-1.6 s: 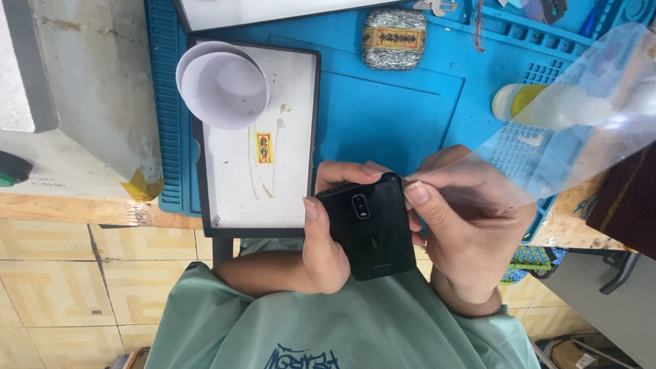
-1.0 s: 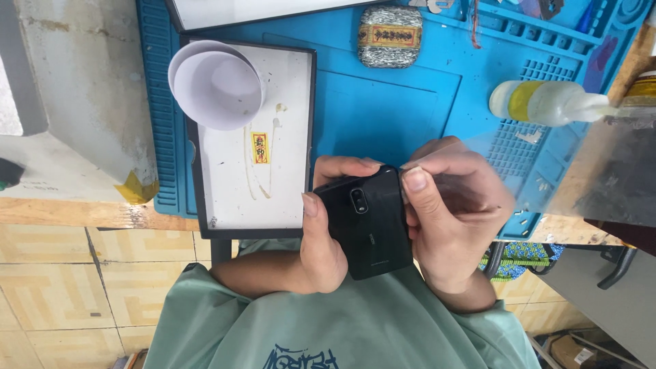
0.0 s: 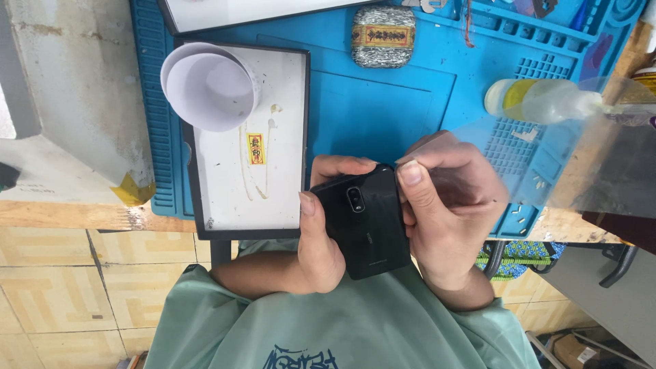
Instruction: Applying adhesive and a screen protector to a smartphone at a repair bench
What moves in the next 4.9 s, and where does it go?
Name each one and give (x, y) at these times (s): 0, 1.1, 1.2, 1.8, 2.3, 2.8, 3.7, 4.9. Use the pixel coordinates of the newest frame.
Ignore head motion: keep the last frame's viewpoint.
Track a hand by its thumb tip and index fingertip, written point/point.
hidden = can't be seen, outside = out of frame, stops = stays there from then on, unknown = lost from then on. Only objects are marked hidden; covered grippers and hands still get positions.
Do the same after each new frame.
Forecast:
black smartphone: (364, 221) (364, 225) (365, 226) (373, 232) (370, 228) (371, 226) (374, 233) (377, 233)
clear plastic sheet: (554, 149) (554, 137) (553, 111) (570, 136) (566, 124) (567, 122) (574, 154) (557, 126)
left hand: (306, 197)/(367, 174) (304, 197)/(365, 177) (304, 200)/(365, 180) (320, 206)/(380, 178) (320, 202)/(378, 175) (317, 203)/(374, 175) (309, 205)/(372, 181) (326, 205)/(378, 174)
right hand: (407, 163)/(413, 166) (412, 171)/(412, 173) (412, 176)/(413, 174) (416, 181)/(424, 178) (418, 172)/(424, 174) (418, 168)/(422, 174) (417, 186)/(425, 187) (422, 174)/(430, 180)

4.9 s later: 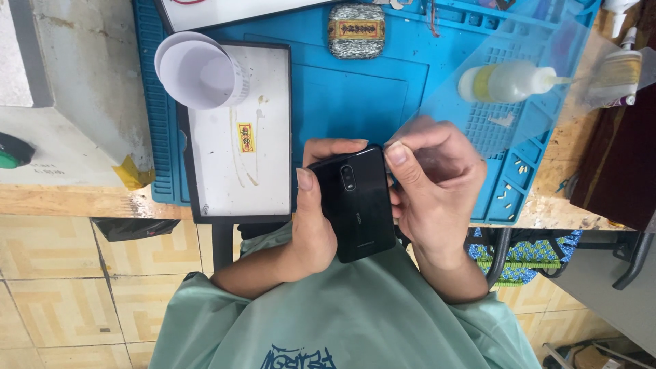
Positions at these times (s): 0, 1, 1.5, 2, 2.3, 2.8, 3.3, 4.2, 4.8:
black smartphone: (355, 204) (393, 228) (366, 186) (431, 184) (416, 182) (414, 180) (421, 180) (413, 180) (426, 161)
clear plastic sheet: (507, 92) (559, 153) (524, 176) (485, 217) (480, 221) (502, 165) (454, 184) (431, 178) (470, 120)
left hand: (304, 175)/(357, 152) (370, 201)/(385, 166) (315, 175)/(318, 125) (395, 182)/(391, 167) (387, 179)/(408, 180) (386, 179)/(407, 191) (397, 183)/(412, 191) (408, 183)/(410, 184) (423, 172)/(421, 131)
right hand: (393, 146)/(402, 154) (427, 190)/(439, 192) (422, 203)/(428, 193) (467, 182)/(479, 191) (458, 192)/(465, 193) (457, 191)/(467, 182) (458, 194)/(461, 189) (472, 183)/(470, 183) (473, 151)/(482, 154)

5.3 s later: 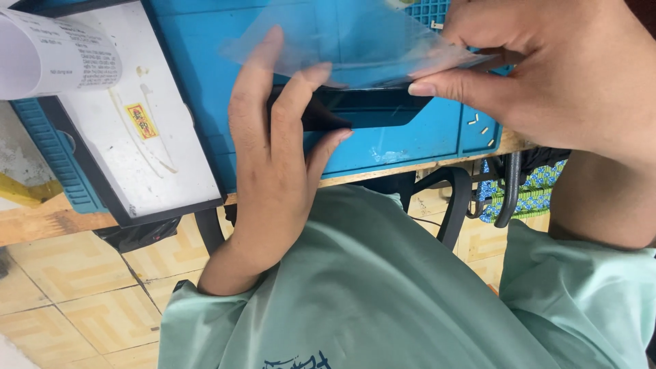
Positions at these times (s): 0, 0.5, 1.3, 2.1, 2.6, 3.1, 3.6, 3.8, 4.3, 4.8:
clear plastic sheet: (354, 46) (371, 36) (430, 34) (393, 30) (418, 35) (417, 15) (429, 15) (406, 14) (390, 8) (416, 5)
right hand: (413, 84)/(487, 84) (420, 88)/(439, 81) (425, 85)/(437, 80) (421, 93)/(425, 87) (421, 92)/(435, 81) (423, 90)/(437, 82) (422, 90)/(434, 81) (416, 88)/(430, 80) (419, 91)/(429, 75) (415, 95)/(432, 83)

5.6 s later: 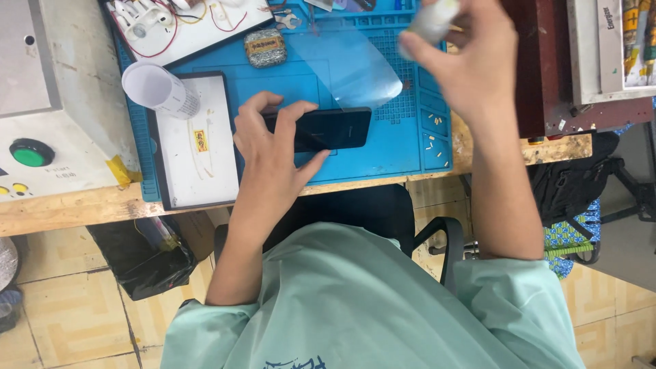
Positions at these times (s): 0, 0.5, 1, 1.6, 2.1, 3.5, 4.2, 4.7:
clear plastic sheet: (343, 64) (343, 64) (343, 64) (343, 64) (343, 64) (352, 74) (348, 68) (347, 70)
needle-tip bottle with yellow label: (430, 25) (430, 156) (412, 136) (406, 136) (403, 135) hidden hidden hidden
left hand: (326, 152)/(311, 106) (336, 140)/(324, 111) (334, 141)/(326, 112) (334, 144)/(325, 110) (334, 143)/(324, 111) (346, 131)/(335, 127) (350, 121)/(350, 124) (342, 118)/(347, 127)
right hand: (403, 37)/(425, 10) (410, 172)/(423, 139) (400, 143)/(405, 114) (394, 146)/(402, 114) (391, 143)/(399, 110) (384, 127)/(387, 118) (376, 124)/(382, 126) (375, 119)/(379, 125)

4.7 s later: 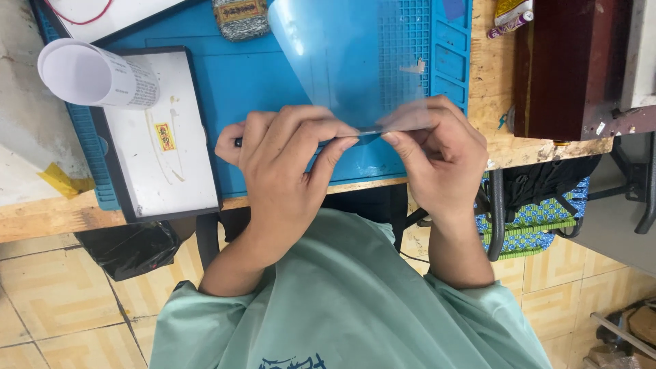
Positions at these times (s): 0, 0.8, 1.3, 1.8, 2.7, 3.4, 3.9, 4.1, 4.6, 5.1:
black smartphone: (328, 139) (328, 140) (330, 140) (331, 137) (333, 137) (339, 136) (358, 136) stops
clear plastic sheet: (354, 62) (366, 75) (381, 64) (378, 64) (400, 70) (390, 68) (389, 67) (376, 61) (338, 48) (349, 50)
left hand: (345, 127)/(351, 134) (347, 127)/(347, 134) (354, 125)/(351, 136) (353, 125)/(353, 131) (359, 122)/(354, 133) (357, 123)/(361, 127) (364, 118)/(365, 126) (364, 118)/(363, 126) (359, 124)/(356, 133) (357, 122)/(355, 131)
right hand: (385, 124)/(389, 130) (385, 128)/(390, 131) (387, 135)/(392, 133) (386, 128)/(390, 132) (389, 129)/(393, 132) (388, 130)/(395, 126) (399, 130)/(397, 129) (395, 128)/(397, 127) stops

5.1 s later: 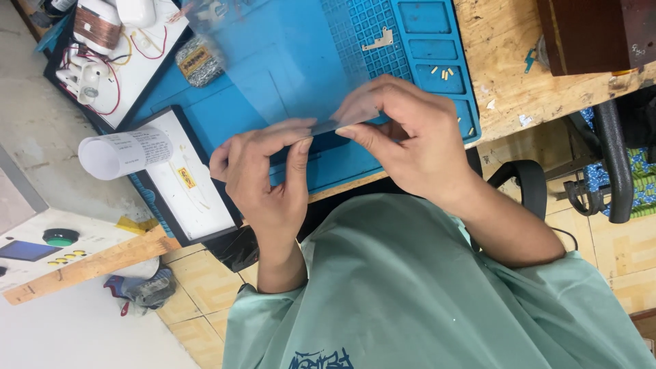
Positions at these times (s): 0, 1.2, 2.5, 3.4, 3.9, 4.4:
clear plastic sheet: (282, 59) (300, 60) (317, 167) (370, 91) (384, 86) (324, 96)
right hand: (339, 126)/(346, 126) (337, 127)/(346, 125) (339, 126)/(346, 123) (345, 125)/(355, 114) stops

